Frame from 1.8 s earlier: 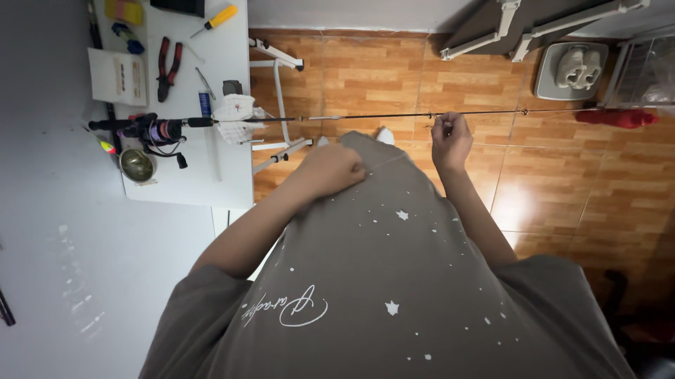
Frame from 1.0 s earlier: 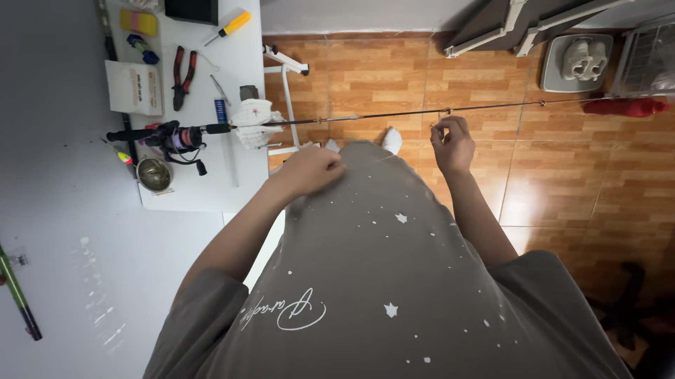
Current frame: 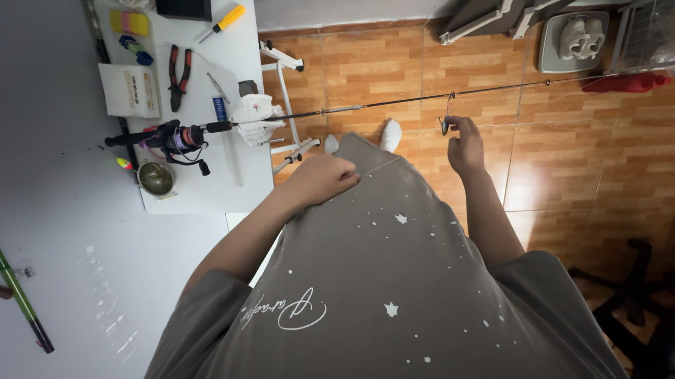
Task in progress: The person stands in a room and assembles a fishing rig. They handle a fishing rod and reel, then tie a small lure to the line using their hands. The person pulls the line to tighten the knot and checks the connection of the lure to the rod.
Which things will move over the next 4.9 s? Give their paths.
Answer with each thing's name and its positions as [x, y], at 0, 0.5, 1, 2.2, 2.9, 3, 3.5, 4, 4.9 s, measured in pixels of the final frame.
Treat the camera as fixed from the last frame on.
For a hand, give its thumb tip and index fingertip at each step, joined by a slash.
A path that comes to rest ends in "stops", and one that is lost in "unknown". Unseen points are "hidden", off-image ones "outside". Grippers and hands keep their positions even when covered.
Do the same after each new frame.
small blue fishing lure: [444, 126] [440, 121] [436, 127] [438, 125] [438, 121] [438, 122] [433, 125] [412, 123] [416, 119]
right hand: [455, 140]/[449, 118] [447, 104]/[454, 100] [445, 112]/[447, 107] [453, 102]/[456, 110] [454, 102]/[454, 111] [453, 103]/[454, 113] [444, 109]/[444, 116] [442, 116]/[447, 113] [413, 120]/[419, 118]

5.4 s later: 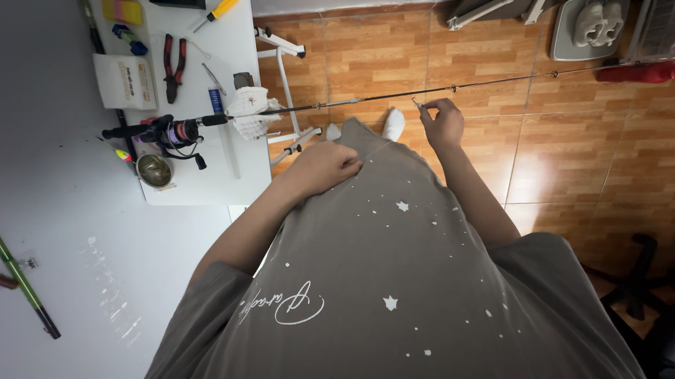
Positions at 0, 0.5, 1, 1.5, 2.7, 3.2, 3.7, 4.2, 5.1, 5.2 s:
small blue fishing lure: [422, 108] [420, 108] [421, 108] [423, 107] [424, 109] [425, 110] [423, 114] [421, 118] stops

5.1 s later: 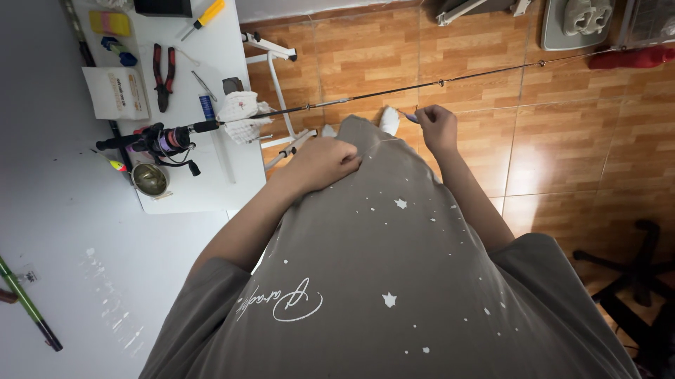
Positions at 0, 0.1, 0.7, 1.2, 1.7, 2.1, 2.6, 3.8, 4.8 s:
small blue fishing lure: [412, 118] [411, 116] [410, 113] [406, 115] [404, 118] [404, 118] [404, 119] [400, 119] [398, 117]
left hand: [357, 160]/[342, 166] [357, 161]/[340, 168] [357, 161]/[342, 168] [338, 140]/[327, 148] [339, 138]/[333, 134] [330, 144]/[320, 128] [334, 136]/[321, 123] [393, 117]/[391, 116] [393, 116]/[394, 117]
right hand: [418, 111]/[422, 116] [418, 109]/[418, 116] [415, 104]/[411, 110] [411, 107]/[413, 113] [410, 110]/[413, 115] [410, 111]/[413, 115] [411, 112]/[413, 115] [405, 111]/[409, 116] [401, 109]/[404, 115]

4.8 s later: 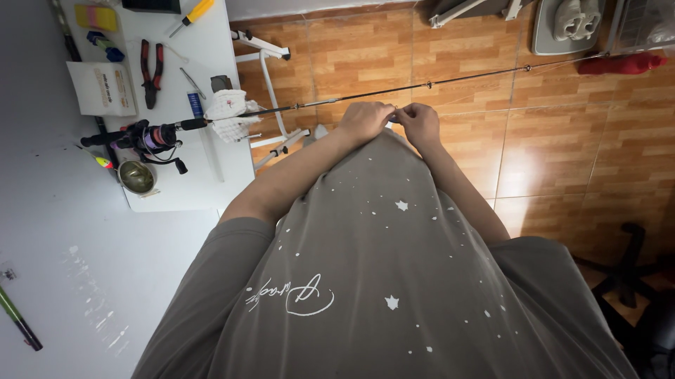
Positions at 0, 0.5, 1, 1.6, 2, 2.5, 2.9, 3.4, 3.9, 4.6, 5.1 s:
left hand: [389, 117]/[389, 117] [387, 113]/[387, 113] [390, 114]/[388, 114] [380, 104]/[384, 84] [354, 125]/[353, 120] [402, 138]/[402, 98] [405, 127]/[401, 135] [386, 137]/[383, 145] [364, 131]/[363, 136] [277, 142]/[276, 154] [237, 137]/[246, 129]
right hand: [397, 109]/[400, 116] [397, 109]/[401, 115] [398, 108]/[403, 114] [399, 115]/[403, 117] [409, 108]/[410, 114] [404, 109]/[404, 115] [404, 110]/[404, 116] [411, 105]/[410, 112] [406, 112]/[411, 116] [422, 120]/[429, 120] [411, 113]/[418, 112]

